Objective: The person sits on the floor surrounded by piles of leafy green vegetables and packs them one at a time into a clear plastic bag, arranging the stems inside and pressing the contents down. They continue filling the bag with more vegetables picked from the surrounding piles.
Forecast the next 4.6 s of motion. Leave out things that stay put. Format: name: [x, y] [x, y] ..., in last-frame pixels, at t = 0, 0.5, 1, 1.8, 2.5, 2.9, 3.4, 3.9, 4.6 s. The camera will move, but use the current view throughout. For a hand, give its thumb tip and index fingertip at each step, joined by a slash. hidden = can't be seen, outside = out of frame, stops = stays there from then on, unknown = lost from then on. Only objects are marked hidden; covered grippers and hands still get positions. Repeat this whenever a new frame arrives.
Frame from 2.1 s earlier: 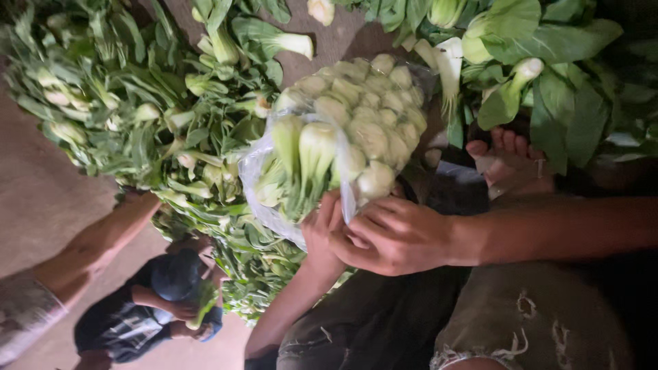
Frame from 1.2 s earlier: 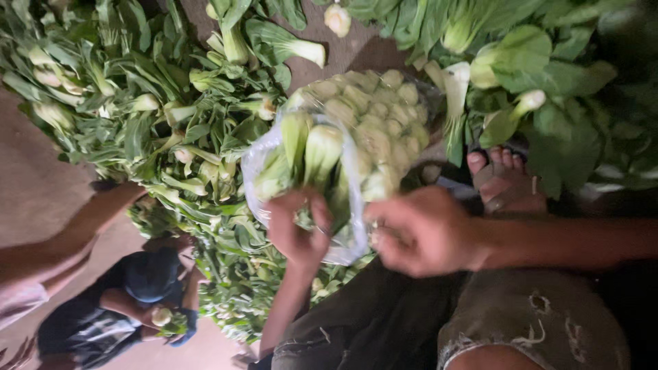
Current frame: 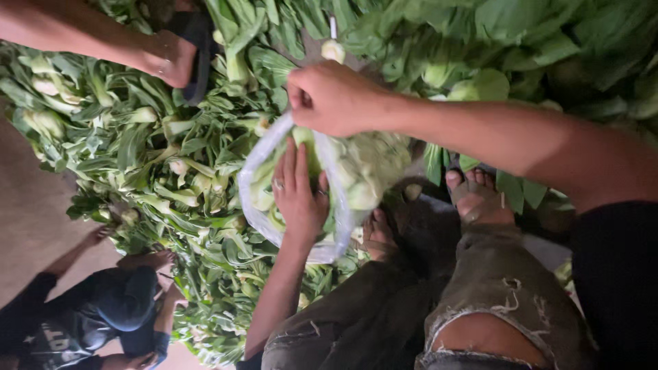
clear plastic bag of bok choy: [321, 183] [323, 185] [328, 186] [339, 160] [338, 166] [339, 158] [315, 180] [327, 183] [330, 184]
left hand: [325, 173]/[300, 148] [318, 173]/[302, 147] [323, 192]/[325, 181] [334, 211]/[335, 185] [321, 182]/[314, 175] [317, 183]/[292, 163] [331, 163]/[315, 125] [344, 156]/[333, 125] [348, 158]/[338, 128]
right hand: [295, 114]/[305, 105] [319, 145]/[317, 145] [318, 187]/[315, 176] [328, 246]/[302, 204] [346, 272]/[312, 256] [357, 265]/[320, 248] [436, 154]/[424, 140] outside outside

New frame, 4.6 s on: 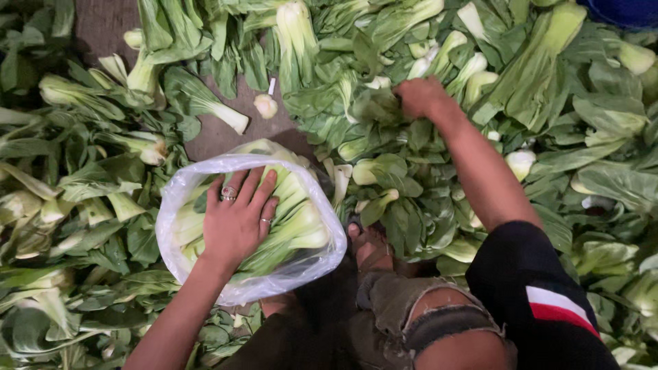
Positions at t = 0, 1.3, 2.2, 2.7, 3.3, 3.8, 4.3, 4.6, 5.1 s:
clear plastic bag of bok choy: [252, 224] [256, 215] [254, 219] [252, 221] [250, 223] [246, 223] [251, 215] [255, 210] [270, 191]
bok choy with thick white base: hidden hidden outside outside outside [374, 18] [393, 70] [408, 42] [222, 204]
plump leafy bok choy: [382, 103] [346, 100] [383, 167] stops
left hand: [275, 201]/[273, 173] [277, 192]/[273, 160] [279, 195]/[276, 164] [273, 202]/[271, 173] [265, 204]/[262, 176] [261, 204]/[258, 176] [267, 191]/[264, 162] [239, 162]/[228, 122] [263, 99]/[255, 98]
right hand: [407, 108]/[398, 101] [342, 105]/[360, 86] [396, 129]/[392, 121] [420, 30]/[409, 1] [362, 12]/outside [380, 44]/[391, 10] [408, 83]/[360, 84] [420, 31]/[394, 34] [263, 172]/[227, 169]

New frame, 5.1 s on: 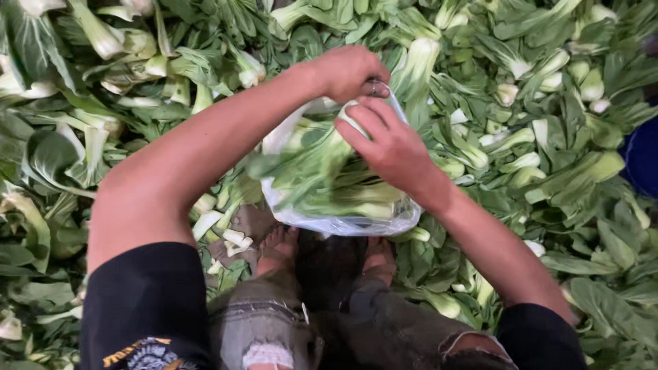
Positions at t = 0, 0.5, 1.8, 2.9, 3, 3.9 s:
clear plastic bag of bok choy: [339, 170] [344, 168] [346, 164] [322, 203] [319, 203] [348, 169]
bok choy with thick white base: [324, 152] [341, 143] [347, 133] [319, 203] [318, 206] [359, 135]
left hand: [387, 96]/[378, 92] [390, 97]/[387, 92] [369, 96]/[368, 94] [290, 223]/[294, 187] [286, 222]/[293, 188] [225, 94]/[223, 79]
right hand: [370, 147]/[350, 127] [368, 125]/[368, 106] [377, 141]/[372, 121] [343, 236]/[346, 215] [345, 234]/[349, 212] [470, 191]/[475, 186]

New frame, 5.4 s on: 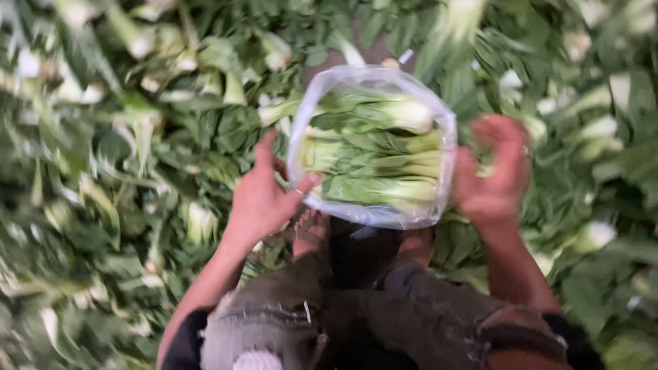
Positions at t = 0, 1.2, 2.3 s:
slender pale green bok choy: hidden [479, 119] [375, 172]
left hand: [315, 175]/[270, 125] [355, 112]/[362, 87] [390, 125]/[380, 103]
right hand: [448, 153]/[481, 119] [500, 138]/[519, 112] unknown

